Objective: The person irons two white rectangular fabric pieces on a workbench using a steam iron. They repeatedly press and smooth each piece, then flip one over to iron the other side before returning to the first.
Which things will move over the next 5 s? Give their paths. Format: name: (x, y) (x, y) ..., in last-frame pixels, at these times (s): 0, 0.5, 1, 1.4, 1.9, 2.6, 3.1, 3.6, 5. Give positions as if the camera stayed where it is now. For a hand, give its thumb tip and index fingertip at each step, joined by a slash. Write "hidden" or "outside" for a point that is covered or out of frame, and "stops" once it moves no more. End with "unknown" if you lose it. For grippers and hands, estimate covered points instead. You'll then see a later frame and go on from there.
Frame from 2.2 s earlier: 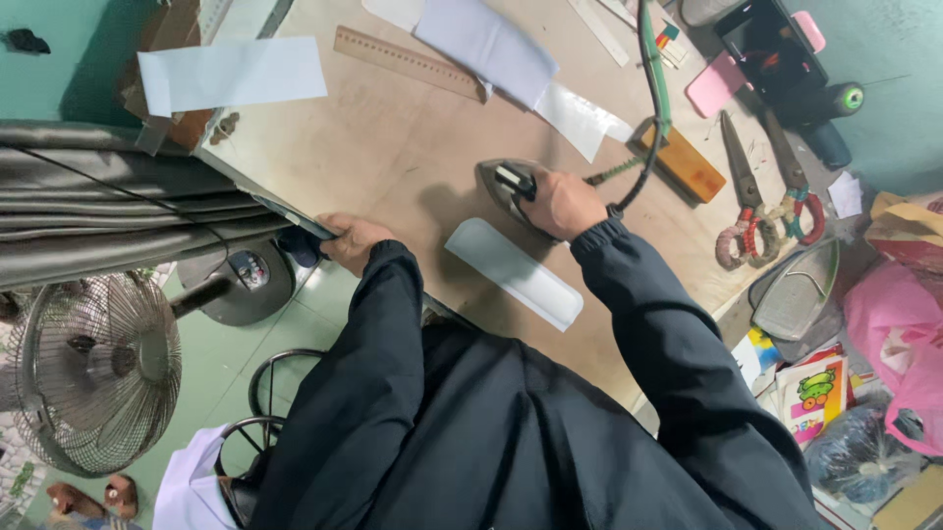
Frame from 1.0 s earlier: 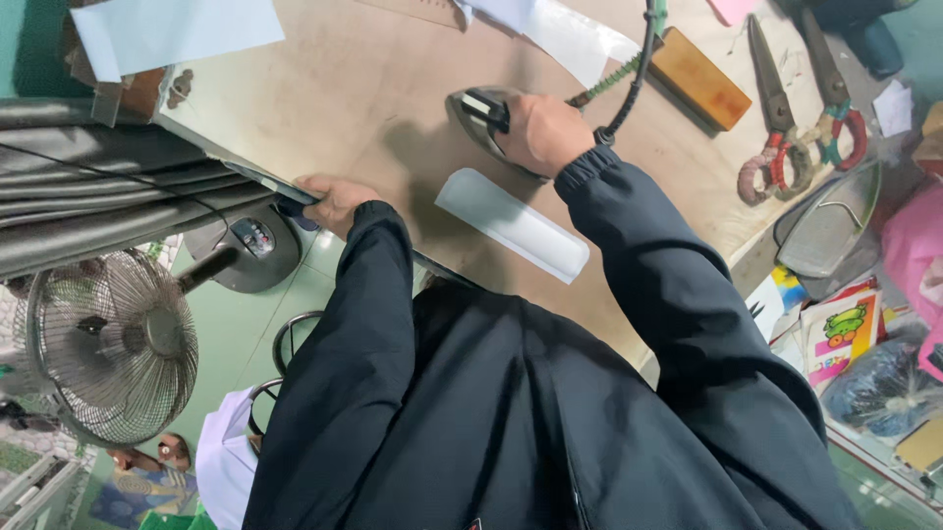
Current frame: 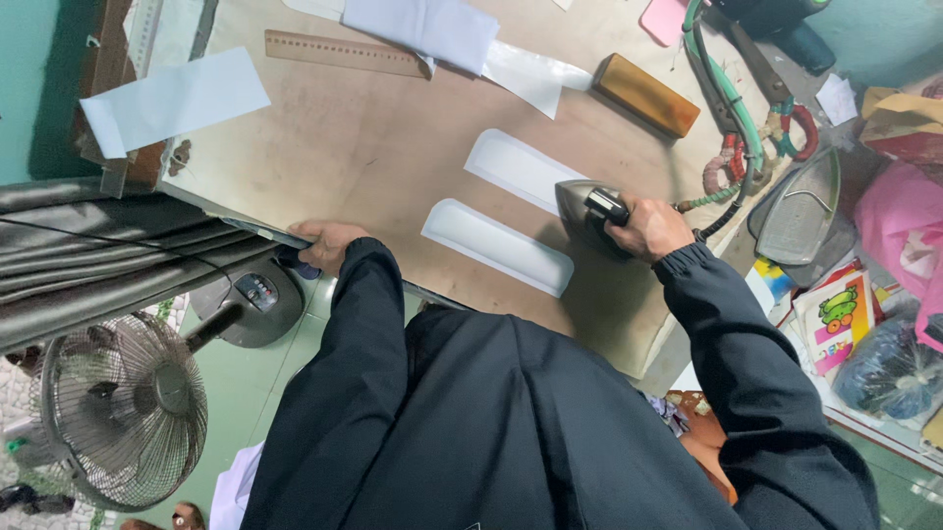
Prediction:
steam iron with black handle: (600, 218) (562, 197) (517, 175) (479, 153) (464, 148) (569, 212) (767, 248) (806, 218) (824, 226)
white fabric piece with rounded corners: (498, 246) (498, 246) (498, 246) (498, 246) (498, 246) (498, 246) (498, 246) (498, 246) (562, 280)
left hand: (297, 228)/(308, 249) (286, 243)/(310, 246) (310, 224)/(309, 245) (298, 220)/(310, 245) (298, 230)/(309, 244) (281, 246)/(291, 260) (347, 276)/(332, 276) (530, 261)/(532, 249) (596, 279)/(596, 260)
right hand: (609, 227)/(619, 214) (570, 209)/(584, 196) (518, 183)/(537, 174) (475, 158)/(491, 148) (466, 154)/(482, 145) (569, 214)/(578, 209) (774, 233)/(780, 236) (821, 190)/(836, 196) (539, 302)/(576, 257)

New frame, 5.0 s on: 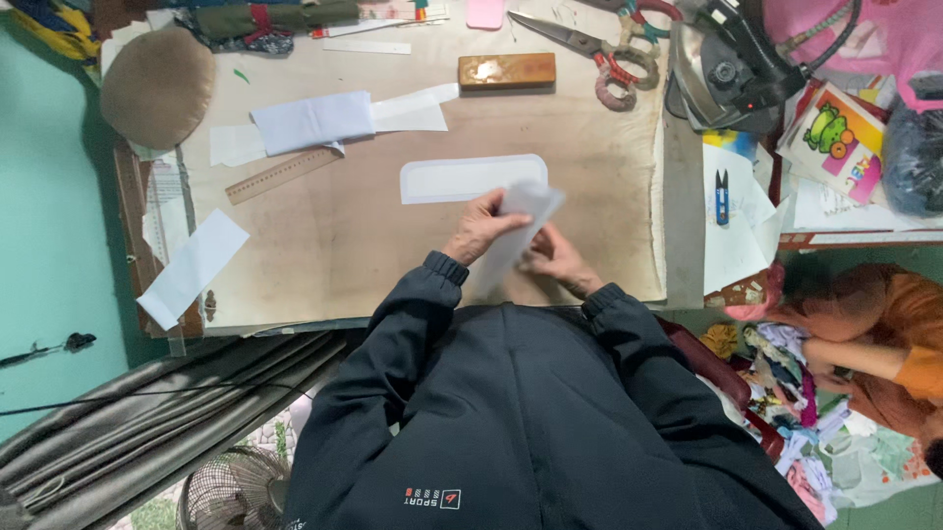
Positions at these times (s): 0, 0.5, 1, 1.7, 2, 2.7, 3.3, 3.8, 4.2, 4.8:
steam iron with black handle: (726, 71) (726, 71) (726, 71) (726, 71) (726, 71) (726, 71) (726, 71) (726, 71) (726, 74) (567, 157)
white fabric piece with rounded corners: (471, 178) (471, 178) (470, 168) (523, 173) (519, 163) (520, 146) (491, 186) (476, 180) (447, 186) (447, 186)
white fabric piece with rounded corners: (514, 236) (485, 237) (482, 239) (486, 250) stops
left hand: (532, 217)/(526, 202) (441, 236)/(427, 232) (432, 239)/(410, 234) (529, 170)/(525, 163) (522, 148)/(520, 132) (520, 168)/(514, 123) (447, 194)/(437, 183) (415, 187)/(412, 179) (397, 188)/(386, 178) (372, 222)/(359, 220)
right hand: (516, 267)/(528, 214) (544, 232)/(549, 226) (543, 162)/(547, 164) (553, 174)/(563, 139) (527, 191)/(528, 164) (521, 133)/(522, 114) (550, 175)/(561, 172) (709, 81)/(708, 84) (727, 58)/(771, 48) (570, 147)/(572, 126)

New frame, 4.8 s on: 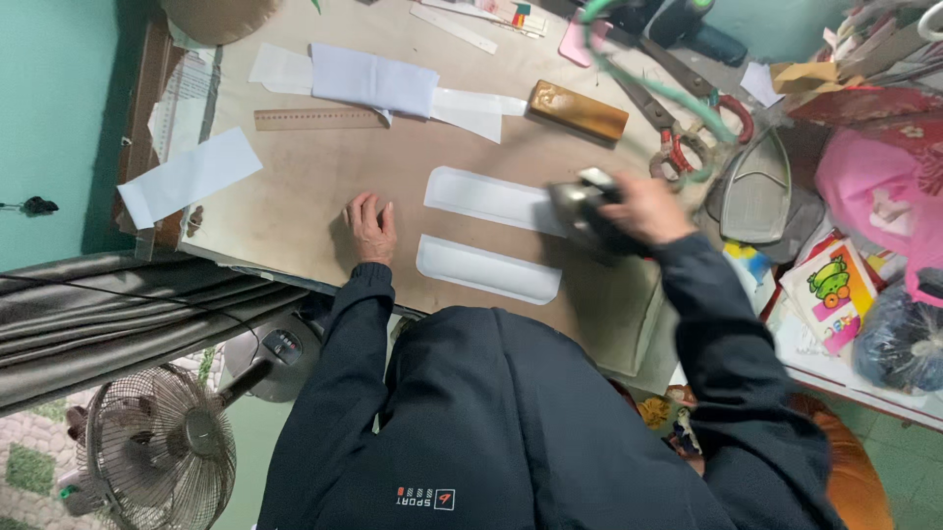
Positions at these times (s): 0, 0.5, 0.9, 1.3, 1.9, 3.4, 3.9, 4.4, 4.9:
steam iron with black handle: (598, 215) (526, 210) (538, 205) (559, 219) (520, 209) (542, 219) (487, 204) (537, 218) (515, 213)
left hand: (390, 202)/(378, 195) (383, 200)/(377, 194) (383, 202)/(378, 193) (377, 225)/(366, 215) (366, 261)/(357, 253) (357, 268)/(356, 257) stops
right hand: (607, 210)/(616, 190) (530, 218)/(543, 204) (539, 206)/(550, 194) (561, 218)/(572, 207) (518, 215)/(534, 205) (539, 224)/(554, 214) (483, 211)/(496, 195) (529, 223)/(550, 212) (513, 217)/(529, 206)

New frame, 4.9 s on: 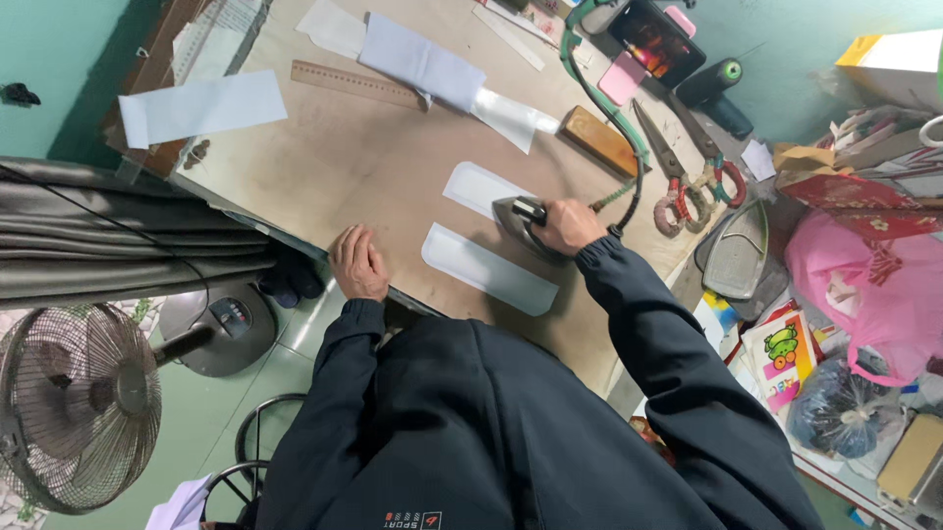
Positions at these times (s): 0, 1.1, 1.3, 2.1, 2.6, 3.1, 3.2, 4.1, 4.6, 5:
steam iron with black handle: (532, 225) (562, 235) (541, 226) (527, 218) (572, 237) (520, 215) (508, 212) (572, 240) (531, 220) (516, 211)
right hand: (532, 228)/(547, 221) (553, 237)/(572, 234) (531, 226)/(548, 222) (521, 222)/(537, 216) (568, 239)/(582, 233) (516, 216)/(531, 210) (501, 214)/(516, 207) (569, 241)/(584, 236) (527, 222)/(543, 215) (510, 215)/(528, 207)

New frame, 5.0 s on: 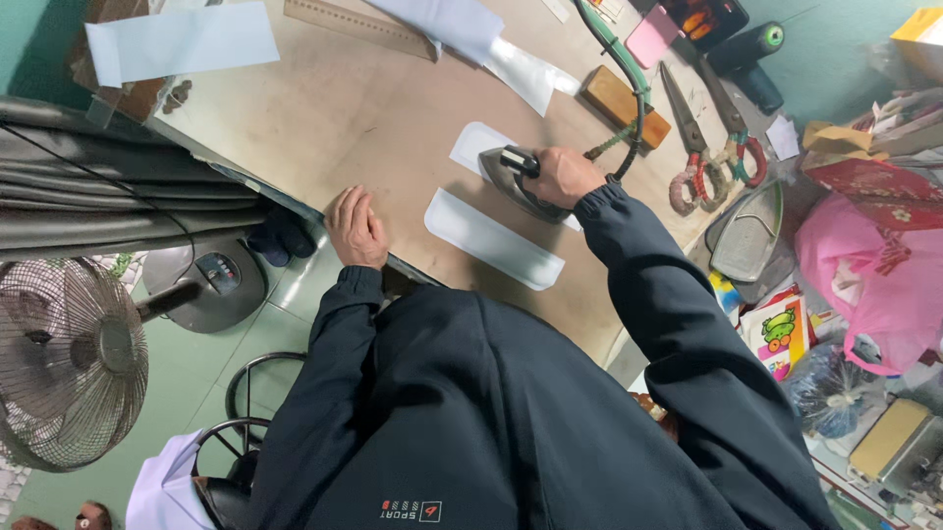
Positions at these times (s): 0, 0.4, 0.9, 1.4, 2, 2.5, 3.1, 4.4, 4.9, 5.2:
steam iron with black handle: (525, 180) (570, 207) (561, 199) (542, 187) (590, 213) (584, 204) (536, 184) (468, 123) (466, 134) (470, 139)
left hand: (365, 208)/(370, 195) (367, 207)/(372, 194) (368, 207)/(372, 194) (366, 208)/(370, 194) (367, 206)/(370, 194) (370, 207)/(368, 195) (274, 164)/(253, 188) (260, 159)/(258, 191) stops
right hand: (518, 184)/(537, 177) (567, 210)/(583, 207) (559, 200)/(574, 195) (539, 191)/(557, 186) (596, 205)/(606, 204) (584, 203)/(595, 199) (542, 190)/(555, 183) (464, 131)/(474, 140) (461, 130)/(466, 135) (463, 139)/(475, 146)

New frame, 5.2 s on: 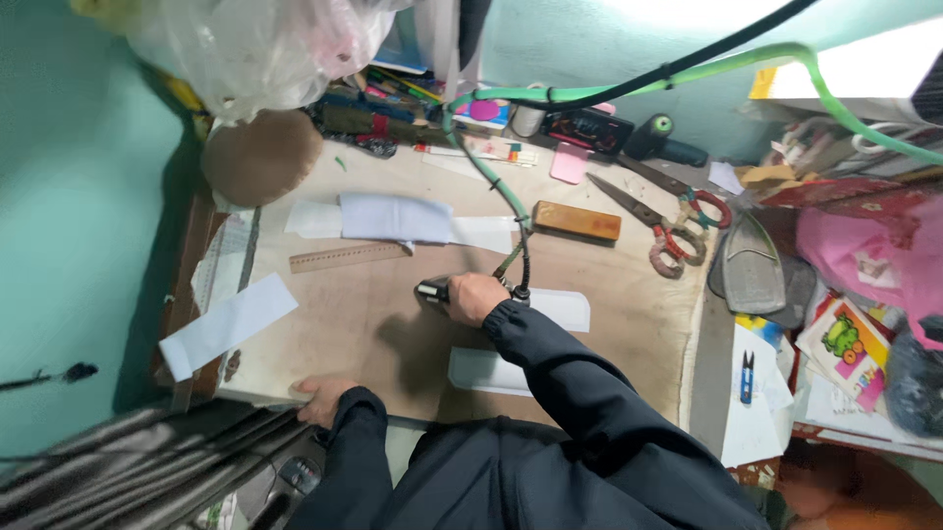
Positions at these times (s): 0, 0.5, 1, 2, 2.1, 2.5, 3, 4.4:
steam iron with black handle: (455, 297) (486, 307) (454, 300) (496, 310) (494, 308) (450, 293) (454, 298) (555, 306)
right hand: (450, 301)/(462, 301) (485, 317)/(499, 307) (452, 311)/(465, 299) (496, 321)/(506, 311) (494, 318)/(506, 308) (445, 303)/(463, 295) (452, 302)/(461, 304) (561, 316)/(569, 307)

